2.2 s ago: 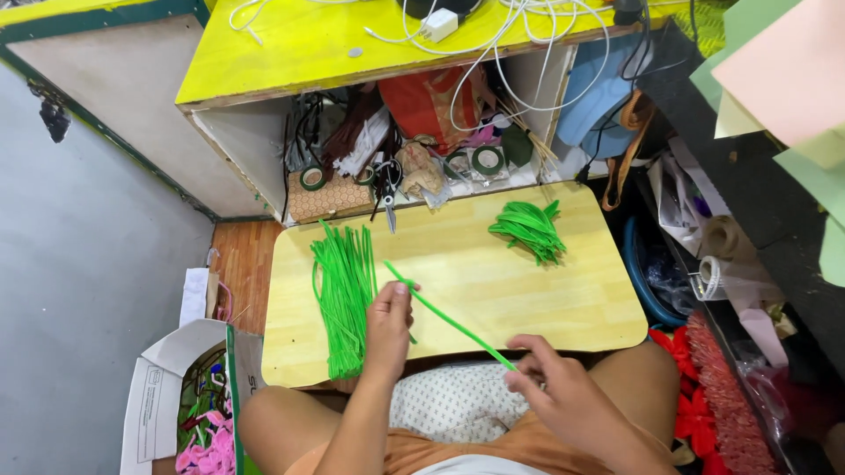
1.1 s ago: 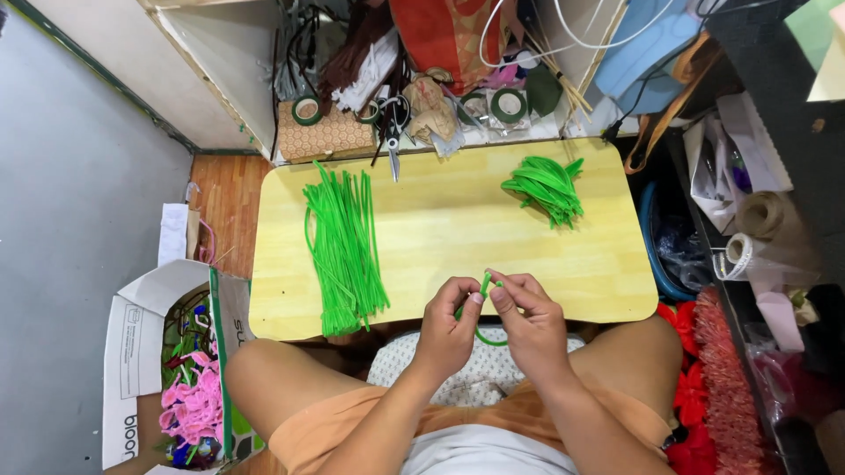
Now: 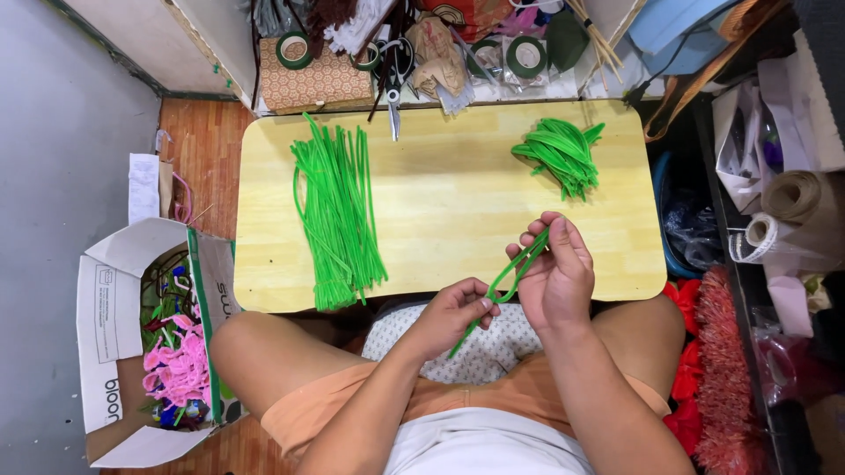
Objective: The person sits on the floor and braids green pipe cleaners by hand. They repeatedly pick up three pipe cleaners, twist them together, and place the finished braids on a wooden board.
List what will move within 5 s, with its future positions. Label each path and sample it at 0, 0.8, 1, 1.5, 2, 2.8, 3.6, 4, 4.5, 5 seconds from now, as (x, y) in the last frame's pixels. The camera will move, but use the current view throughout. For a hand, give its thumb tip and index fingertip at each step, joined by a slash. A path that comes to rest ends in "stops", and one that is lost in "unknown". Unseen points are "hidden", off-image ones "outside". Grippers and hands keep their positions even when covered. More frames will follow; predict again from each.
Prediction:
green pipe cleaner braid: (506, 282) (510, 272) (484, 285) (480, 299) (494, 268) (523, 310) (530, 328) (527, 347) (523, 360) (534, 348)
left hand: (490, 304)/(497, 301) (477, 296)/(482, 296) (472, 294)/(469, 296) (480, 310)/(467, 308) (483, 276)/(467, 281) (515, 325)/(496, 326) (535, 355)/(513, 361) (513, 338)/(510, 357) (536, 325)/(527, 334) (510, 295)/(506, 289)
right hand: (561, 220)/(546, 216) (584, 221)/(580, 213) (515, 272)/(521, 249) (487, 309)/(494, 302) (504, 263)/(487, 276) (514, 299)/(523, 313) (522, 322)/(517, 320) (537, 360)/(528, 361) (538, 344)/(544, 341) (519, 313)/(518, 304)

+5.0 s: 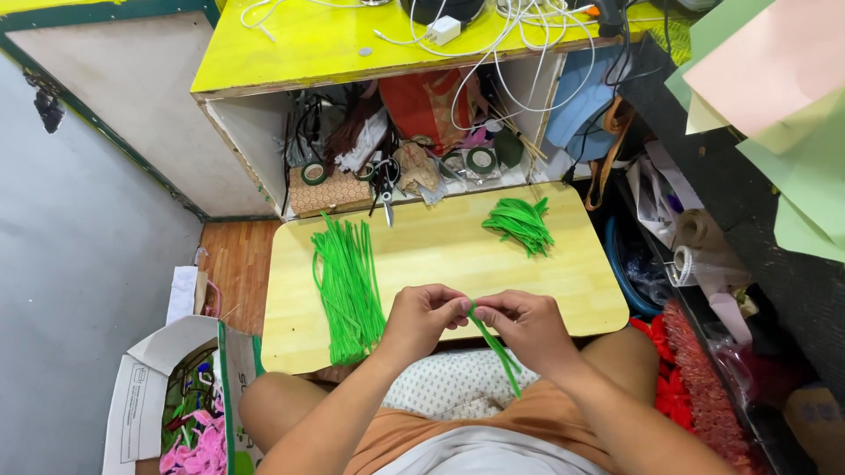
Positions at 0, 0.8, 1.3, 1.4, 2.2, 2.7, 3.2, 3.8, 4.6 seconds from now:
green pipe cleaner braid: (491, 340) (487, 338) (479, 350) (481, 346) (495, 362) (481, 371) (478, 338) (474, 326) (460, 300)
left hand: (469, 304)/(468, 303) (466, 312)/(467, 311) (464, 318)/(471, 328) (464, 311)/(471, 320) (461, 328)/(466, 320) (459, 332)/(460, 333) (446, 311)/(449, 311) (430, 302)/(434, 301) (467, 346)/(492, 308)
right hand: (474, 311)/(472, 306) (476, 314)/(474, 314) (483, 328)/(475, 328) (480, 327)/(473, 325) (473, 339)/(464, 345) (469, 348)/(462, 352) (489, 336)/(479, 348) (507, 340)/(503, 361) (492, 322)/(500, 331)

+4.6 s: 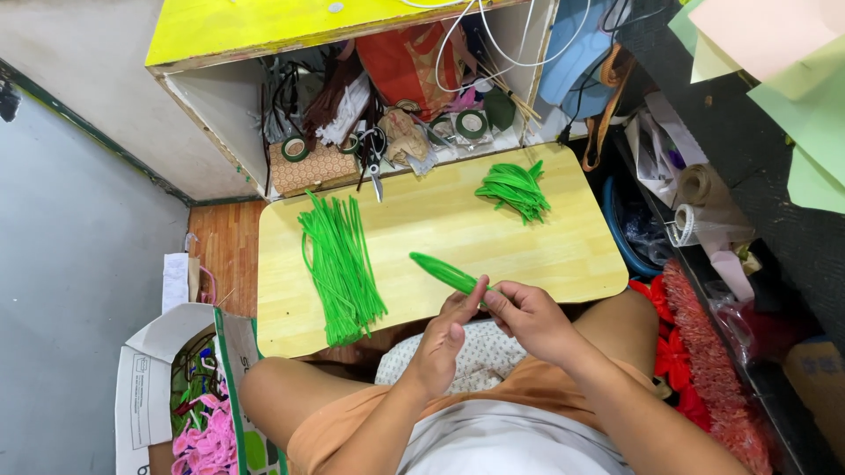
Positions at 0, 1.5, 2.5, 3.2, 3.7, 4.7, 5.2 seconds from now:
green pipe cleaner braid: (452, 276) (456, 313) (464, 311) (453, 285) (446, 301) (446, 315) (443, 319)
left hand: (459, 325)/(485, 283) (466, 314)/(460, 324) (458, 310)/(451, 321) (453, 288)/(449, 295) (457, 298)/(460, 305) (448, 313)/(449, 317) (451, 321)/(455, 331)
right hand: (486, 296)/(494, 305) (473, 315)/(470, 314) (488, 316)/(486, 315) (462, 299)/(463, 300) (468, 302)/(462, 299) (462, 310)/(456, 308) (466, 319)/(462, 317)

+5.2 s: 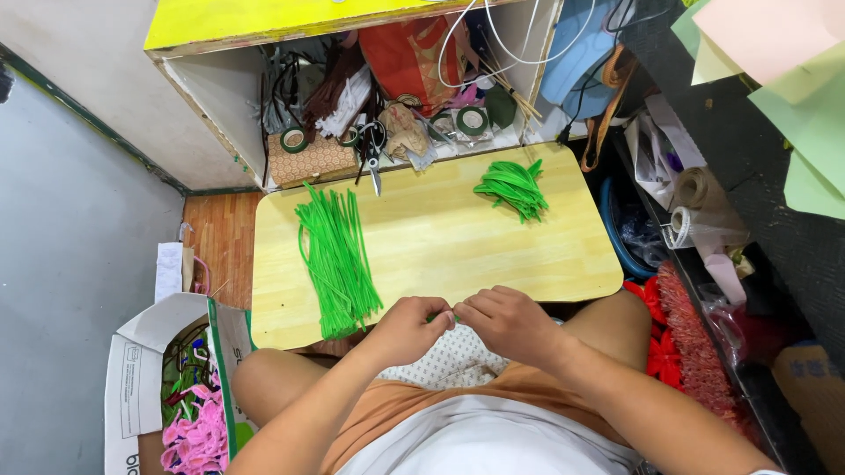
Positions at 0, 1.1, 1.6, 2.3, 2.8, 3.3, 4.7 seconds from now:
green pipe cleaner braid: (441, 315) (432, 274) (455, 274) (509, 174) hidden hidden hidden
straight green pipe cleaner: hidden hidden hidden hidden (352, 231) (350, 209) (400, 238)
left hand: (449, 317)/(452, 327) (467, 291)/(469, 285) (370, 245)/(369, 239) (345, 258)/(347, 253) (338, 281)/(339, 276) (341, 284)/(340, 280) (411, 278)/(414, 272)
right hand: (465, 316)/(460, 313) (470, 297)/(462, 314) (480, 283)/(473, 294) (528, 188)/(538, 174) (364, 273)/(369, 274) (372, 262)/(374, 265) (467, 258)/(462, 255)

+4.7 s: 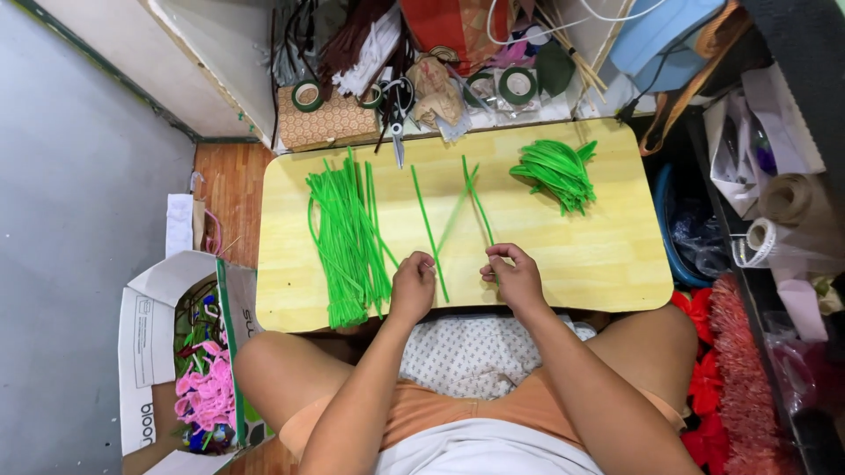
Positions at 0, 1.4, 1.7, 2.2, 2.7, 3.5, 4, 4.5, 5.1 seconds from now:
long green pipe cleaner: (452, 222) (437, 235) stops
green pipe cleaner: (483, 222) (484, 317) (485, 321) (481, 303) (455, 289) (443, 291) (444, 289) (451, 295) (436, 291)
left hand: (429, 272)/(432, 265) (491, 277)/(507, 272) (490, 279)/(505, 282) (468, 270)/(478, 273) (427, 260)/(434, 260) (414, 258)/(415, 258) (417, 258)/(424, 257) (421, 258)/(428, 256) (404, 257)/(411, 255)
right hand: (494, 257)/(488, 252) (488, 298)/(481, 315) (489, 299)/(484, 317) (489, 299)/(474, 307) (482, 309)/(474, 305) (469, 321)/(474, 294) unknown

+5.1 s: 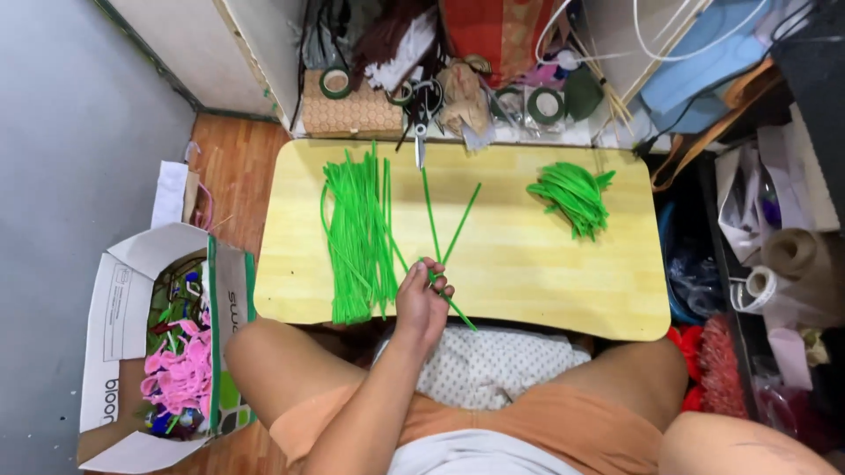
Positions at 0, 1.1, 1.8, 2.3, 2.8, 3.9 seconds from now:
long green pipe cleaner: (452, 244) (452, 244) (451, 243) (501, 275) (512, 377) (469, 317)
green pipe cleaner: (450, 302) (435, 287) (416, 271) (414, 280) (442, 294) (442, 315)
left hand: (421, 264)/(429, 263) (404, 264)/(409, 259) (423, 268)/(425, 260) (423, 279)/(420, 274) (445, 284)/(440, 282) (438, 278)/(452, 283)
right hand: (600, 206)/(594, 173) (466, 313)/(465, 298) (446, 243)/(458, 257) (493, 258)/(493, 246) (502, 359)/(492, 346) (503, 346)/(501, 337)

